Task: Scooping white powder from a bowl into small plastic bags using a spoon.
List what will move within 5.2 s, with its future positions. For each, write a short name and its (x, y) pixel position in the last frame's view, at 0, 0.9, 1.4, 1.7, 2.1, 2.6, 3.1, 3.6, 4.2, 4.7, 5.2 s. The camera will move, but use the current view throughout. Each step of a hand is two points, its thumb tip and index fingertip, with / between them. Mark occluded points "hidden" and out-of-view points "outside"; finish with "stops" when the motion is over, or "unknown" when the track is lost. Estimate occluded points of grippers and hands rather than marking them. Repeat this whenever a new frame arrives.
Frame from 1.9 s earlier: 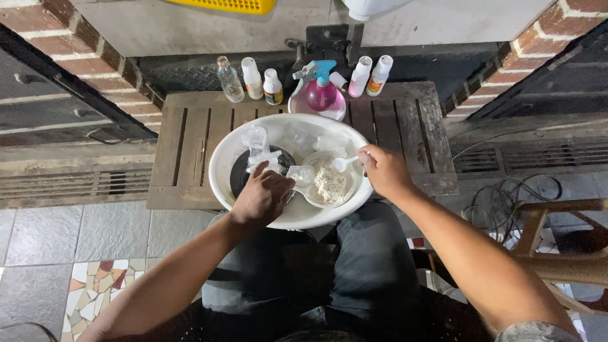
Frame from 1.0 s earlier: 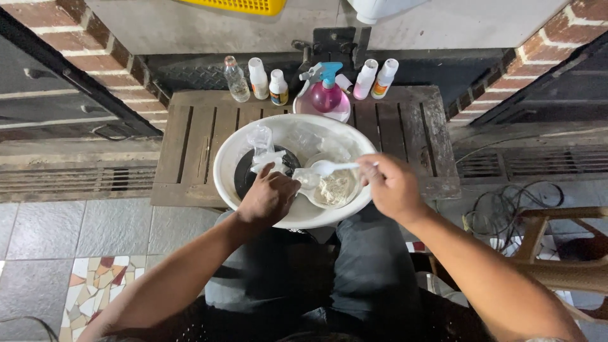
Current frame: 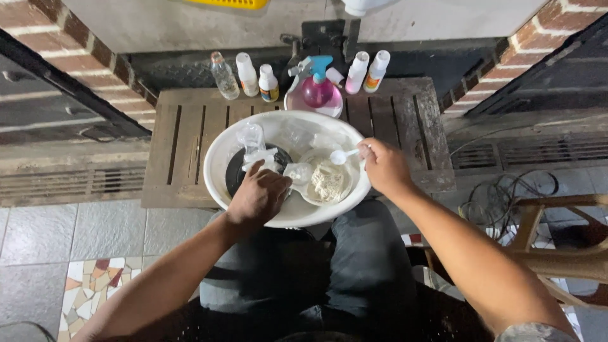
white plastic spoon: (349, 153) (352, 153) (328, 162) (338, 163) (338, 161) (345, 159) (351, 152) (327, 166) (345, 158) (350, 150) (328, 163)
right hand: (360, 147)/(358, 147) (380, 137)/(371, 141) (349, 162)/(342, 162) (352, 167)/(340, 161) (347, 161)/(344, 158) (354, 153)/(354, 151) (374, 140)/(367, 142) (343, 161)/(339, 163) (355, 152)/(355, 151) (372, 139)/(365, 142) (348, 156)/(344, 159)

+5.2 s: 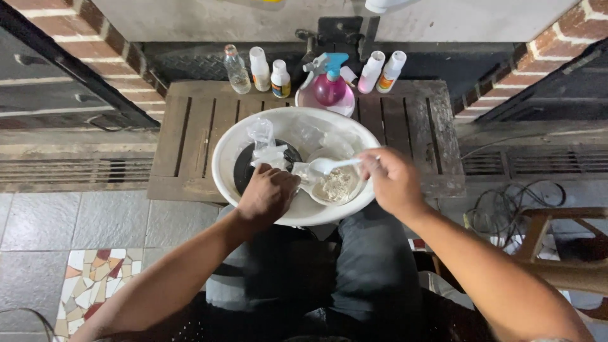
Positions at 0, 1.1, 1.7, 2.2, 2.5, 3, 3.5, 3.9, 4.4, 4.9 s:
white plastic spoon: (340, 163) (358, 157) (360, 156) (331, 174) (359, 153) (355, 160) stops
small clear plastic bag: (304, 175) (305, 176) (305, 176) (307, 173) (301, 164) (293, 161) stops
left hand: (295, 189)/(298, 184) (294, 188)/(297, 186) (293, 189)/(297, 187) (296, 186)/(298, 186) (287, 173)/(291, 174) (279, 162)/(281, 160) stops
right hand: (361, 157)/(356, 161) (372, 147)/(370, 152) (388, 142)/(378, 148) (354, 172)/(344, 171) (386, 143)/(379, 148) (366, 153)/(364, 151) (366, 155)/(364, 154) (369, 157)/(363, 160) (367, 158)/(363, 162) (370, 154)/(365, 161)

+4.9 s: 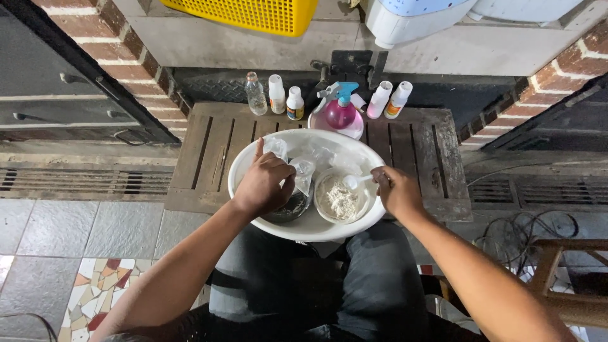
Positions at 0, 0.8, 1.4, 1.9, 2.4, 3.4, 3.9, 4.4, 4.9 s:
white plastic spoon: (363, 179) (365, 178) (365, 179) (368, 171) (348, 172) (364, 170) (361, 180) stops
small clear plastic bag: (301, 176) (301, 176) (301, 175) (304, 177) (312, 183) stops
left hand: (290, 178)/(293, 176) (292, 179)/(295, 177) (290, 179)/(292, 177) (292, 180)/(295, 179) (300, 189)/(302, 188) stops
right hand: (377, 174)/(372, 181) (383, 168)/(378, 173) (382, 166)/(378, 172) (398, 159)/(390, 164) (384, 161)/(373, 164) (389, 163)/(381, 166) (371, 179)/(368, 178) (373, 174)/(370, 179) (373, 173)/(371, 179)

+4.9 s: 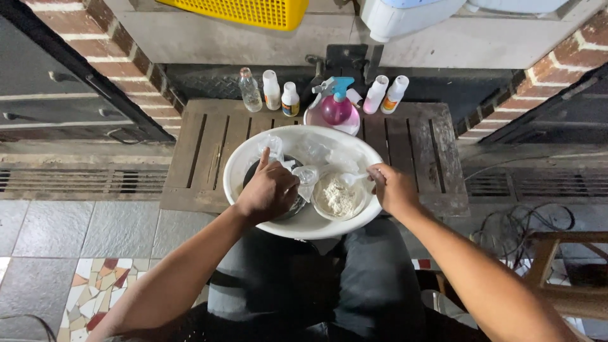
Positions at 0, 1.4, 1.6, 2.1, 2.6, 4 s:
small clear plastic bag: (305, 181) (303, 178) (300, 175) (294, 174) (295, 173) (299, 176)
left hand: (294, 189)/(295, 188) (291, 184)/(292, 182) (288, 179)/(289, 178) (284, 177)/(285, 177) (284, 176)/(285, 175) (290, 184)/(290, 183)
right hand: (370, 169)/(368, 175) (371, 170)/(368, 173) (371, 170)/(368, 172) (372, 171)/(368, 173) (373, 169)/(370, 172) (381, 161)/(375, 168)

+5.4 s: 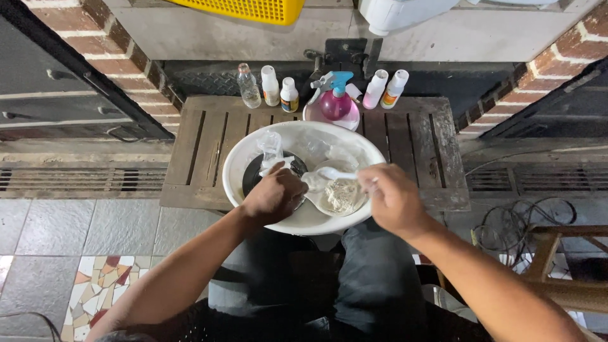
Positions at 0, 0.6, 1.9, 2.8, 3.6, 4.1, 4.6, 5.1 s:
white plastic spoon: (345, 175) (363, 172) (379, 186) stops
small clear plastic bag: (313, 183) (309, 181) (327, 192) (325, 192) (322, 195) (325, 195) (326, 199) (325, 201)
left hand: (301, 195)/(303, 194) (297, 191)/(298, 189) (312, 202)/(315, 199) (317, 195)/(318, 197) (318, 193)/(316, 194) (317, 190)/(318, 197) (329, 201)/(323, 200) (310, 200)/(313, 196)
right hand: (368, 178)/(354, 179) (374, 167)/(372, 168) (354, 192)/(338, 192) (338, 207)/(344, 210) (323, 201)/(326, 198) (333, 197)/(336, 188) (336, 191)/(333, 193) (332, 197)/(329, 198)

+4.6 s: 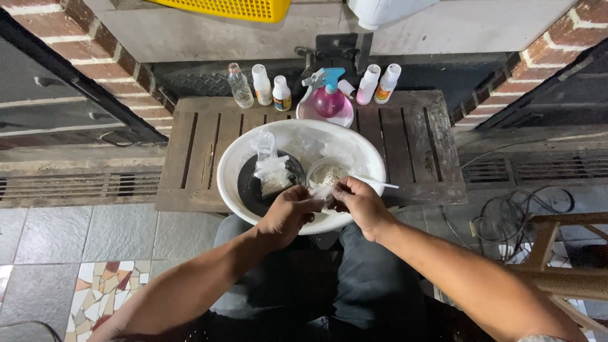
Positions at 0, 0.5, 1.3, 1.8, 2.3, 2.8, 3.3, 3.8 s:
white plastic spoon: (374, 182) (374, 182) (374, 182) (374, 182) (367, 181) (364, 177) (353, 167) (345, 170)
small clear plastic bag: (322, 198) (321, 199) (319, 199) (320, 200) (317, 199) (312, 194) (312, 193) (307, 191)
left hand: (326, 199)/(319, 198) (307, 199)/(310, 195) (309, 202)/(316, 194) (310, 205)/(319, 193) (308, 200)/(316, 189) (304, 195)/(310, 185) (301, 199)/(312, 184) (297, 196)/(310, 180)
right hand: (332, 189)/(329, 191) (328, 196)/(325, 196) (322, 208)/(329, 199) (325, 208)/(333, 196) (376, 188)/(381, 166) (380, 180)/(381, 175) (363, 163)/(360, 162) (356, 166)/(355, 163)

